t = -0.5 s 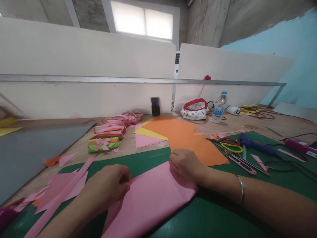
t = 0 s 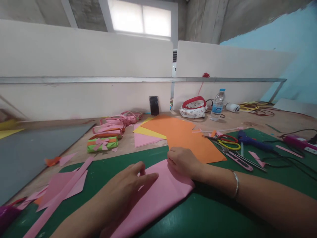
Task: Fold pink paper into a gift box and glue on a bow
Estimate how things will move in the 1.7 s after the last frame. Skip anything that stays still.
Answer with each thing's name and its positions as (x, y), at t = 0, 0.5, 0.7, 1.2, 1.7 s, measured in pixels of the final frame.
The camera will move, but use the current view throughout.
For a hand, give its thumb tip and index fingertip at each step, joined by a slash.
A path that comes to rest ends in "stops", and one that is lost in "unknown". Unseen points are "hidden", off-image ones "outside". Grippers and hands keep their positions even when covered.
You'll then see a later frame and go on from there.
pink paper sheet: (151, 196) (151, 197) (151, 196) (150, 189) (146, 185)
left hand: (146, 184)/(159, 183) (164, 188)/(166, 180) (165, 191)/(176, 183) (170, 213)/(186, 203) (179, 205)/(180, 216)

